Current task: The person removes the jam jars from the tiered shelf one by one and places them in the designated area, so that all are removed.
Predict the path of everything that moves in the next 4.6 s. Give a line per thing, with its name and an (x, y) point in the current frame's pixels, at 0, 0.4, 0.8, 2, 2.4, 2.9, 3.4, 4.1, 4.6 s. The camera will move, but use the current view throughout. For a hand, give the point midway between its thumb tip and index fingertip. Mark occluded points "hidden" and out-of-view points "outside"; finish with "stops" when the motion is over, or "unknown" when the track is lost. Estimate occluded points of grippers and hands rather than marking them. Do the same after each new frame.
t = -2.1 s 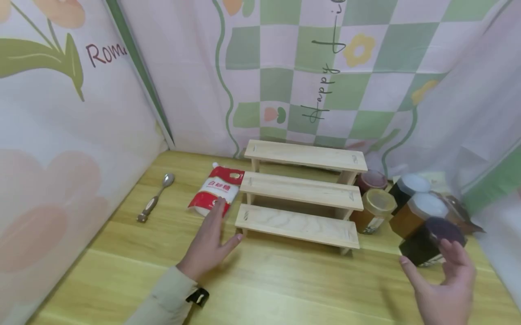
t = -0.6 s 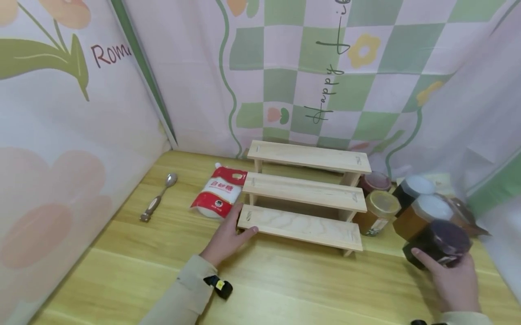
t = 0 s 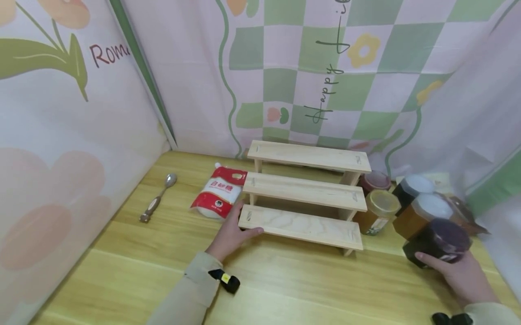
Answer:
dark purple jam jar: (436, 244) (437, 244) (450, 248) (440, 227) (431, 212) (416, 189) (404, 169) (384, 149) (372, 141)
right hand: (444, 242) (449, 244) (464, 247) (440, 225) (433, 216) (417, 184) (407, 165) (387, 147) (375, 139)

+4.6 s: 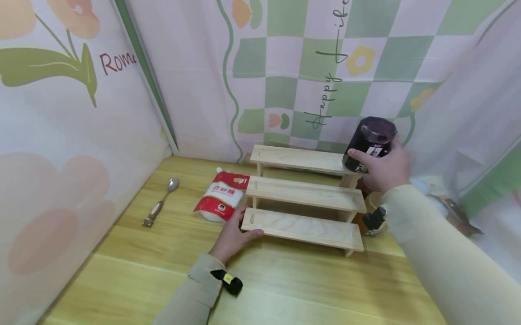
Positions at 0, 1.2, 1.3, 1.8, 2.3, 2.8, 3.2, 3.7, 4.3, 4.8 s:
dark purple jam jar: (370, 144) (363, 144) (364, 144) (363, 144) (357, 144) (354, 144) (352, 143) (346, 143) (335, 142) (327, 141)
right hand: (373, 143) (369, 142) (370, 143) (371, 146) (366, 146) (362, 145) (360, 145) (355, 144) (344, 144) (337, 142)

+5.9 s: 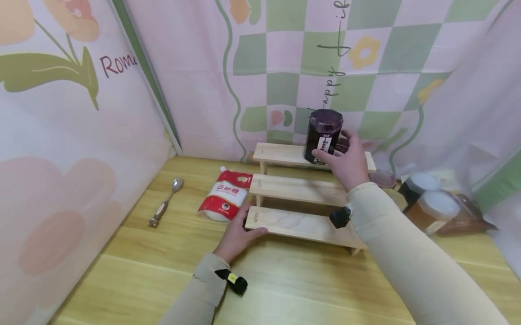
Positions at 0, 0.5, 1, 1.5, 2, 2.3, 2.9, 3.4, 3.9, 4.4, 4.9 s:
right hand: (339, 138) (348, 144) (353, 159) (363, 170) (386, 183) (399, 188) (411, 194) (394, 205) (388, 213) (392, 213) (396, 208)

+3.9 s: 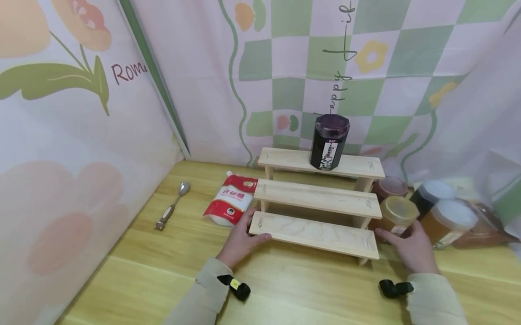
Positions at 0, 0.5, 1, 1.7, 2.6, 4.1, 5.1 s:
yellow jam jar with yellowish lid: (395, 218) (397, 219) (402, 216) (413, 202) (413, 166) (384, 147) (380, 145)
right hand: (399, 222) (403, 221) (407, 216) (419, 203) (419, 164) (390, 149) (386, 150)

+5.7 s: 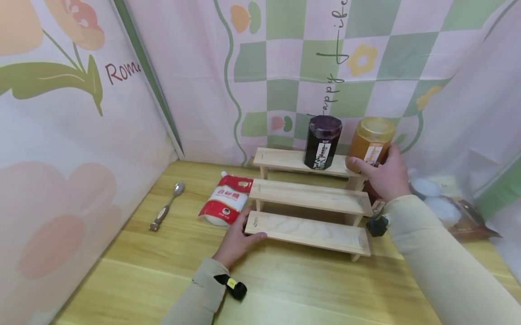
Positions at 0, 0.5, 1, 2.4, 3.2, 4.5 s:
amber jam jar with white lid: (443, 214) (443, 214) (443, 214) (443, 214) (433, 217) (441, 219)
right hand: (376, 151) (387, 161) (401, 177) (450, 199) (442, 212) (442, 219)

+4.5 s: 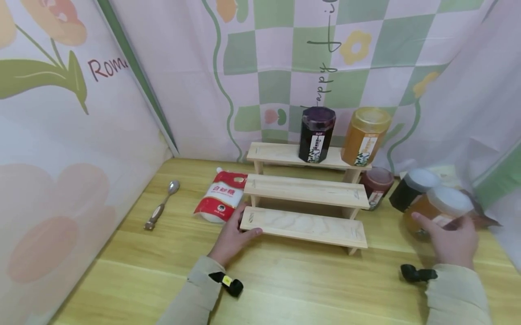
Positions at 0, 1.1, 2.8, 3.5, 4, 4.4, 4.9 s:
amber jam jar with white lid: (437, 212) (435, 202) (391, 197) (377, 193) (364, 188) (347, 185) (332, 182)
right hand: (441, 210) (434, 200) (395, 192) (382, 191) (368, 186) (356, 183) (340, 180)

